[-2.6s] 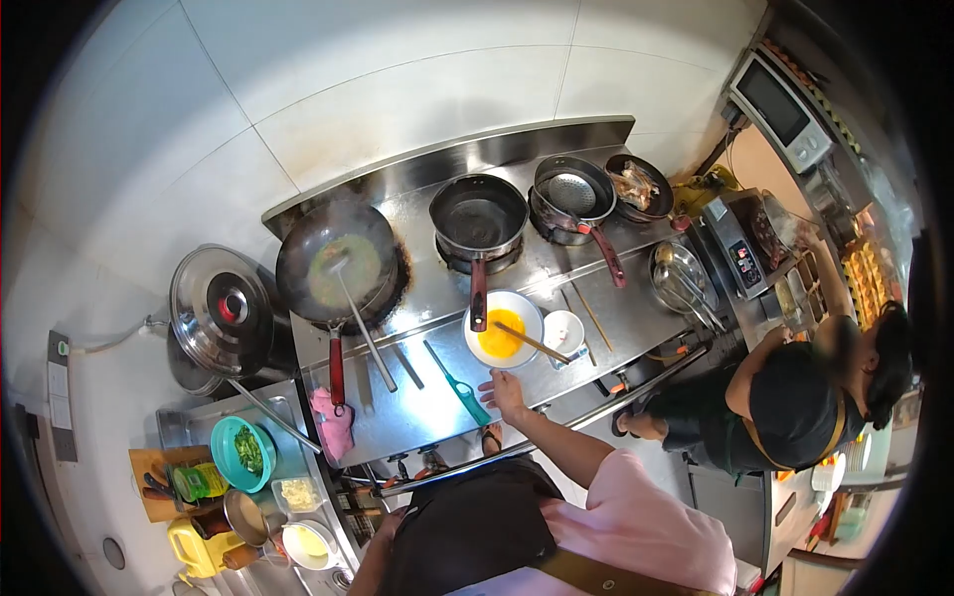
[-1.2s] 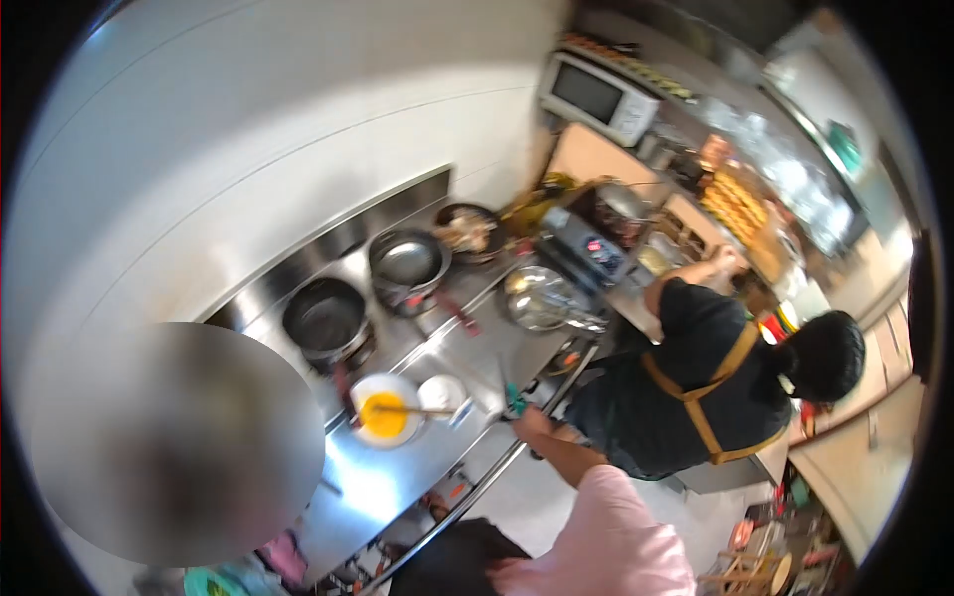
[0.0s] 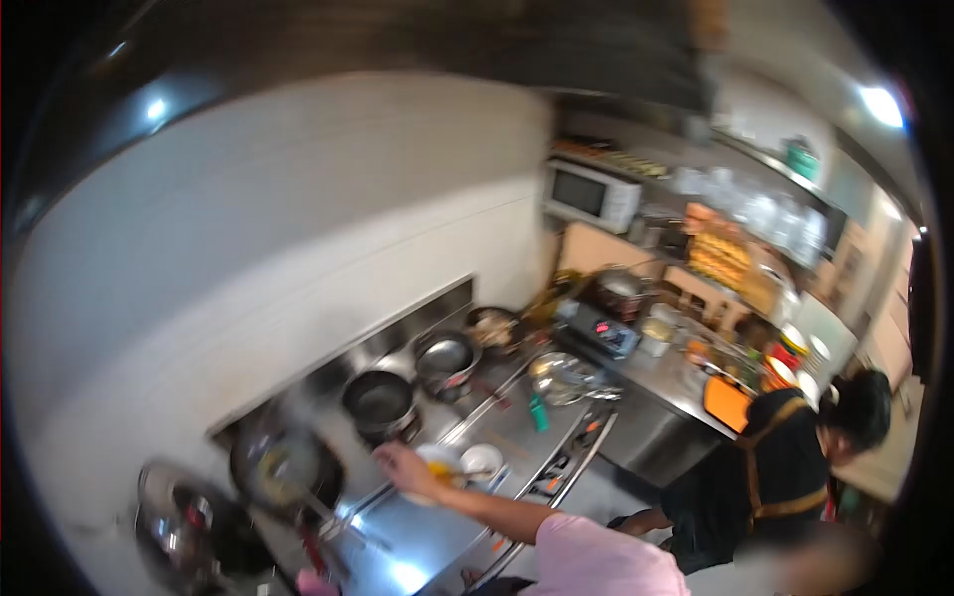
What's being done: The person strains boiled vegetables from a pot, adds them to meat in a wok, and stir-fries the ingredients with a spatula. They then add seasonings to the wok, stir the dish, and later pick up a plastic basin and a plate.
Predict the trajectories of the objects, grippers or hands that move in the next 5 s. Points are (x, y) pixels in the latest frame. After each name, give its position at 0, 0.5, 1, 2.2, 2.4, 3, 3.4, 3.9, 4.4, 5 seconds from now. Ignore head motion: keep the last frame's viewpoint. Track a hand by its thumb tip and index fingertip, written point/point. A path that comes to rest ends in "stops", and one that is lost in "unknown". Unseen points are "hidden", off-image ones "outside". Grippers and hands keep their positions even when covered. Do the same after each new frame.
long metal spatula: (325, 513) (312, 498) (332, 485) (294, 452) (273, 459) (295, 441) (300, 427) (272, 465) (320, 472) (300, 468)
right hand: (373, 466)/(370, 457) (330, 528)/(339, 517) (357, 498)/(356, 491) (290, 422)/(294, 419) (271, 425)/(275, 421) (306, 419)/(311, 419) (304, 403)/(306, 399) (299, 453)/(296, 450) (361, 478)/(347, 472) (306, 446)/(313, 448)

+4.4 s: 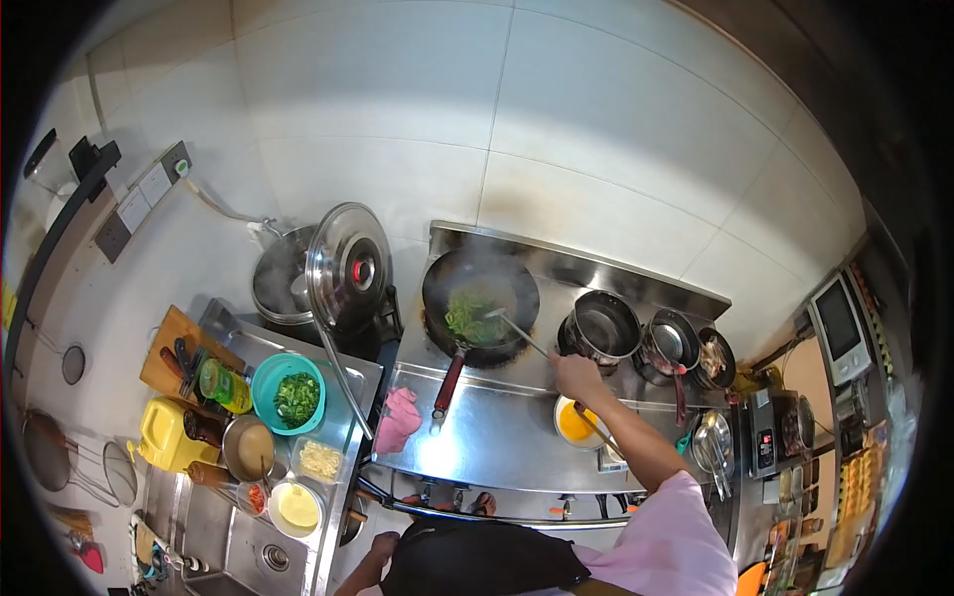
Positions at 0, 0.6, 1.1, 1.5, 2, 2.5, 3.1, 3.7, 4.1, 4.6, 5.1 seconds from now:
long metal spatula: (526, 338) (524, 323) (481, 311) (535, 301) (518, 298) (522, 296) (514, 274) (531, 330) (526, 331) (503, 313) (504, 291)
right hand: (566, 376)/(557, 360) (568, 315)/(567, 320) (520, 316)/(525, 316) (559, 292)/(559, 298) (548, 293)/(551, 296) (562, 313)/(564, 315) (552, 277)/(555, 275) (580, 353)/(564, 336) (569, 349)/(566, 347) (542, 307)/(539, 304) (538, 299)/(539, 305)

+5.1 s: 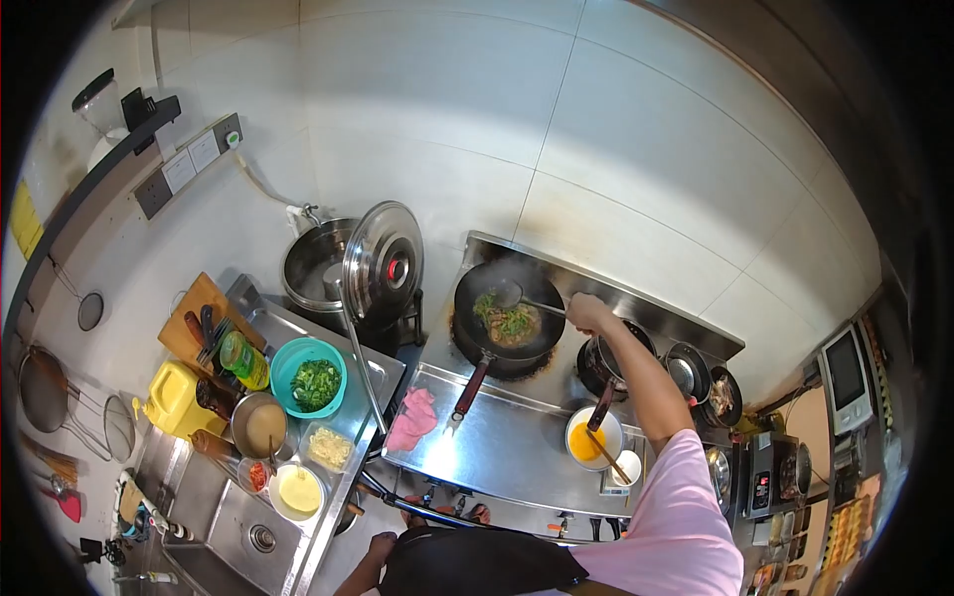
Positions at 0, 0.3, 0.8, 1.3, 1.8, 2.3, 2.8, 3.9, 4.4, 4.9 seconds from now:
long metal spatula: (538, 305) (542, 338) (543, 361) (552, 359) (542, 351) (542, 367) (575, 309) (565, 385) (547, 382) (531, 376)
left hand: (397, 537)/(402, 542) (392, 536)/(398, 541) (410, 510)/(413, 513) (467, 399)/(468, 400) (453, 445)/(455, 443) (436, 507)/(443, 506) (430, 505)/(433, 502) (456, 527)/(452, 525) (456, 543)/(453, 538) (453, 589)/(450, 584)
right hand: (569, 317)/(569, 323) (567, 351)/(565, 352) (561, 381)/(557, 382) (579, 380)/(577, 379) (557, 371)/(556, 375) (547, 391)/(540, 396) (581, 381)/(576, 375) (576, 419)/(567, 412) (561, 417)/(555, 399) (552, 421)/(539, 423)

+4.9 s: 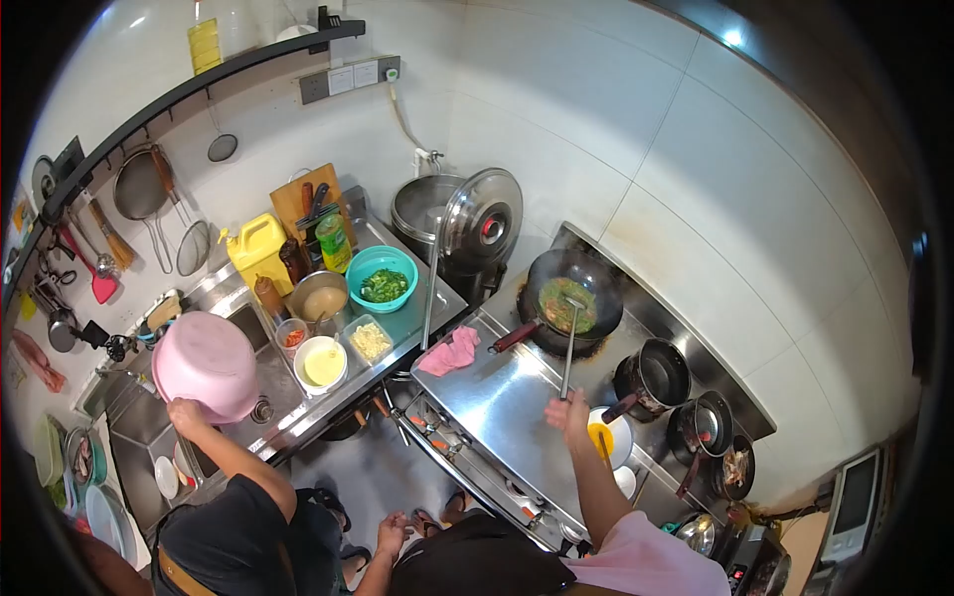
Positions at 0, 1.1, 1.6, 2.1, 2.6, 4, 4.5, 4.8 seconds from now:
left hand: (405, 516)/(405, 513) (388, 577)/(387, 577) (367, 576)/(374, 575) outside outside unknown
right hand: (573, 392)/(561, 394) (458, 528)/(451, 525) (442, 508)/(448, 500) (398, 529)/(396, 531) outside/(423, 594) outside outside outside

